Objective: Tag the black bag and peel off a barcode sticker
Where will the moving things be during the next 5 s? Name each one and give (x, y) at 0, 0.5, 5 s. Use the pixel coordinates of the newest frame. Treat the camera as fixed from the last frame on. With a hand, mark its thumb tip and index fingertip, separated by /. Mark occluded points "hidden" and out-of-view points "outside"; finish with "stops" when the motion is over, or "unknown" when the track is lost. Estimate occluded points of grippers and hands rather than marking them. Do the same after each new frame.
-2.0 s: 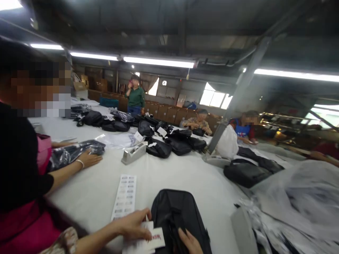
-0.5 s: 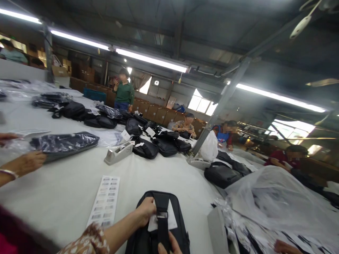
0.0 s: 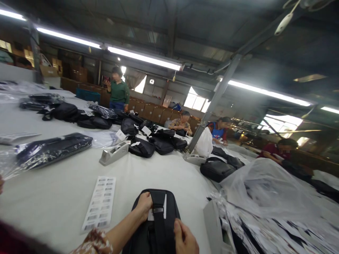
black sling bag: (155, 224) (155, 222) (146, 223)
white paper hang tag: (159, 210) (164, 208) (141, 196)
left hand: (159, 195)/(158, 195) (153, 199)/(151, 190) (134, 240)/(137, 219)
right hand: (173, 220)/(170, 220) (167, 207)/(164, 208) unknown

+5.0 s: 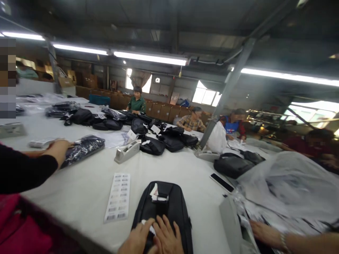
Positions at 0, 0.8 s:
black sling bag: (162, 219) (162, 208)
left hand: (151, 235)/(153, 215) (160, 188)/(160, 193)

